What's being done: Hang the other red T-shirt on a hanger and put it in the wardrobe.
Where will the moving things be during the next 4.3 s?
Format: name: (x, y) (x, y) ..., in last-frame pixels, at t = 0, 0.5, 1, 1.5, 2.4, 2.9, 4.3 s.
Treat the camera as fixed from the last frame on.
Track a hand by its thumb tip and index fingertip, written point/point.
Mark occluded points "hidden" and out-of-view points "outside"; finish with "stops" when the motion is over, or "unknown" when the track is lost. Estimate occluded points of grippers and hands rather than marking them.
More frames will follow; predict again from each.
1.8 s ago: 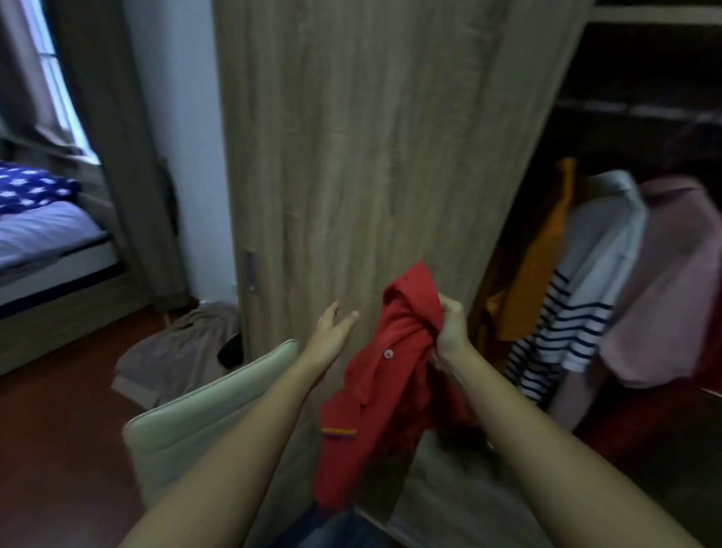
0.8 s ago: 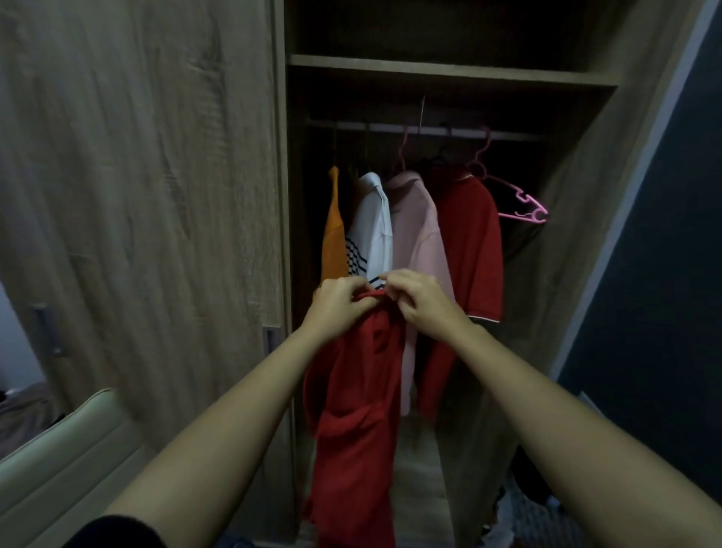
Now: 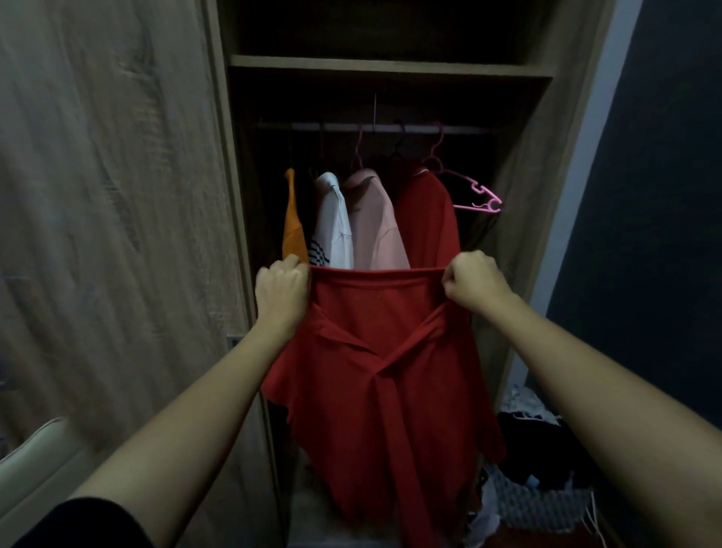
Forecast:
red polo shirt with yellow trim: (384, 390) (398, 398) (399, 397) (483, 339) (504, 281) (478, 311) (470, 359)
pink plastic hanger: (458, 185) (458, 185) (458, 185) (458, 185) (462, 168) (458, 175) (418, 267)
left hand: (302, 286)/(299, 288) (307, 271)/(323, 266) (338, 266)/(339, 280) (459, 200)/(458, 203) (490, 179)/(486, 177) (451, 185)/(462, 177) (380, 271)/(377, 267)
right hand: (452, 282)/(442, 282) (492, 288)/(467, 287) (500, 272)/(473, 270) (497, 256)/(474, 253) (510, 238)/(487, 235) (494, 257)/(470, 249) (440, 242)/(452, 248)

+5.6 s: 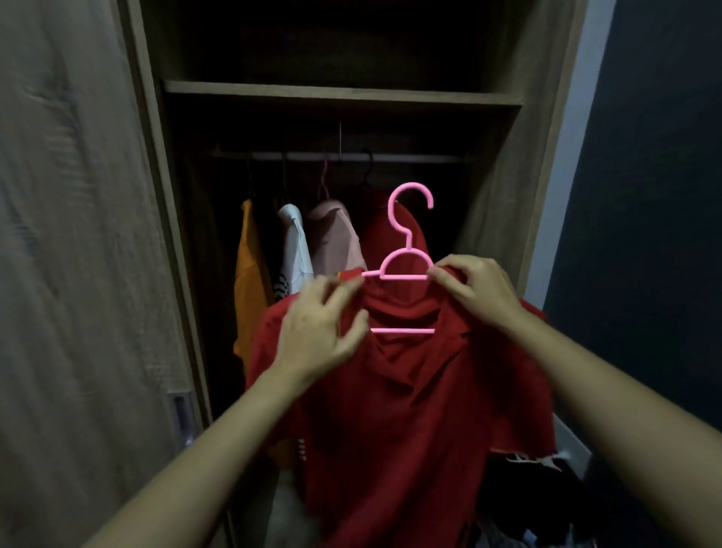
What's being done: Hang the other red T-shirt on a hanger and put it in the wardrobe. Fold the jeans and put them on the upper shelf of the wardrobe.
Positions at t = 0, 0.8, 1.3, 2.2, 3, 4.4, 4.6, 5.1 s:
red polo shirt with yellow trim: (400, 412) (374, 401) (387, 390) (406, 402) (471, 314) (448, 282) stops
pink plastic hanger: (404, 282) (382, 255) (401, 234) (427, 269) (451, 215) (403, 187) stops
left hand: (364, 314)/(356, 280) (290, 260)/(295, 262) (258, 298)/(260, 293) (393, 305)/(378, 304) (404, 236)/(399, 233) (324, 265)/(316, 249) (244, 363)/(235, 346) outside
right hand: (431, 268)/(429, 272) (452, 250)/(447, 244) (470, 239)/(467, 234) (418, 247)/(405, 275) (450, 230)/(444, 215) (381, 243)/(374, 226) (304, 351)/(303, 333) outside

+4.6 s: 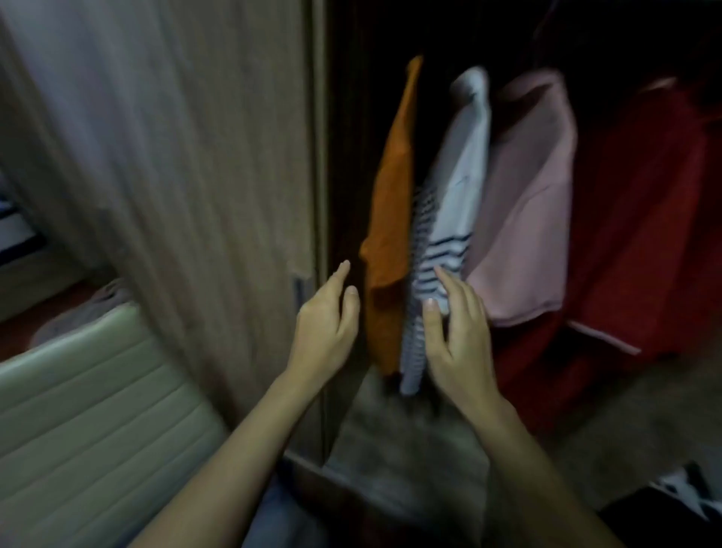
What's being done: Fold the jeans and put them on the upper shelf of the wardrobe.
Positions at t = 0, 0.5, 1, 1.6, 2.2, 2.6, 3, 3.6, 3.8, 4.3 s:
blue jeans: (276, 522) (276, 522) (276, 522) outside outside outside outside (325, 413) (368, 354) (470, 335)
left hand: (352, 289)/(346, 264) outside/(70, 530) outside outside outside outside outside (143, 427)/(178, 330) (172, 256)/(200, 228) (325, 136)/(324, 117)
right hand: (429, 301)/(433, 273) outside/(195, 547) outside outside outside outside (114, 514)/(123, 510) (403, 291)/(404, 292) (527, 187)/(528, 199) outside

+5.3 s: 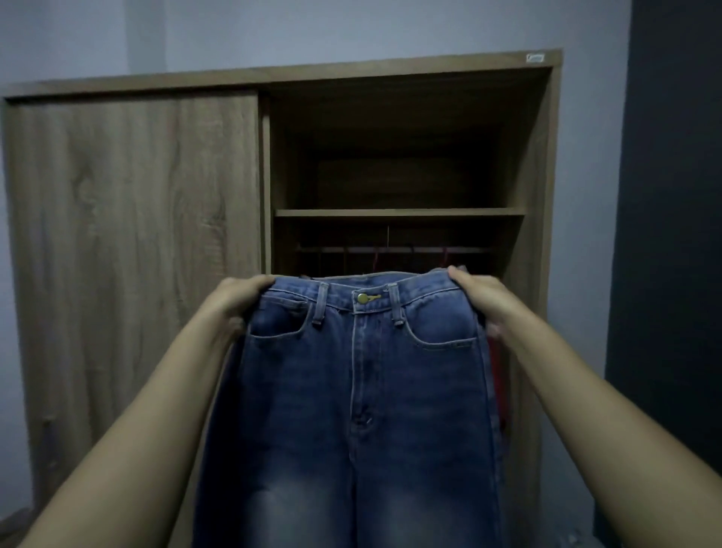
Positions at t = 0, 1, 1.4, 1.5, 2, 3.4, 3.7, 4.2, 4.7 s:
blue jeans: (355, 418) (362, 394) (359, 426) (376, 409) (362, 420) (355, 493) (354, 467) (365, 479) (345, 457)
left hand: (284, 275)/(284, 284) (323, 227)/(337, 231) (326, 237)/(309, 231) (330, 239)/(315, 221) (310, 226)/(309, 211) (301, 332)/(300, 344) (307, 298)/(308, 287) (316, 338)/(306, 300) (308, 311)/(305, 289)
right hand: (444, 265)/(438, 282) (400, 273)/(405, 269) (397, 256)/(407, 287) (398, 248)/(416, 278) (442, 384)/(431, 391) (439, 341)/(430, 343) (424, 362)/(442, 311) (447, 314)/(433, 314) (449, 381)/(445, 417)

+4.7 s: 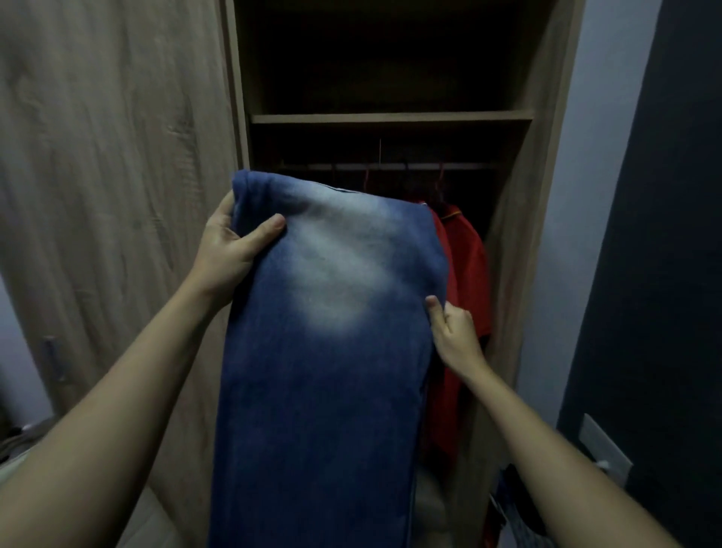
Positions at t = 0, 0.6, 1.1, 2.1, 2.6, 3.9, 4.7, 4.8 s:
blue jeans: (329, 362) (310, 357) (329, 382) (337, 408) (324, 387) (336, 350) (338, 396) (335, 388)
left hand: (285, 217)/(280, 192) (242, 213)/(234, 188) (244, 234)/(247, 246) (254, 335)/(259, 264) (269, 304)/(243, 236) (275, 222)/(268, 210) (262, 250)/(264, 270) (251, 248)/(279, 275)
right hand: (436, 290)/(431, 328) (372, 302)/(375, 287) (377, 268)/(374, 270) (407, 315)/(394, 288) (410, 282)/(385, 268) (408, 293)/(452, 246) (393, 278)/(388, 284) (399, 265)/(395, 276)

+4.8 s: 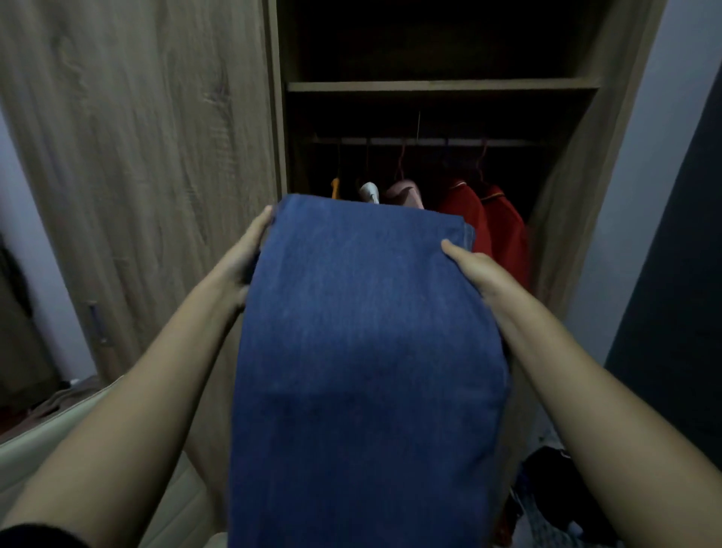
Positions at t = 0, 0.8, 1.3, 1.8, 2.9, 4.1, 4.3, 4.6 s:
blue jeans: (367, 367) (357, 380) (360, 307) (390, 321) (420, 279) (459, 53) (459, 73) (452, 60)
right hand: (440, 244)/(433, 256) (428, 320)/(434, 271) (454, 257)/(496, 171) (489, 212)/(511, 201) (479, 284)/(511, 231) (511, 30)/outside (506, 55)/(522, 48) (472, 91)/(474, 35)

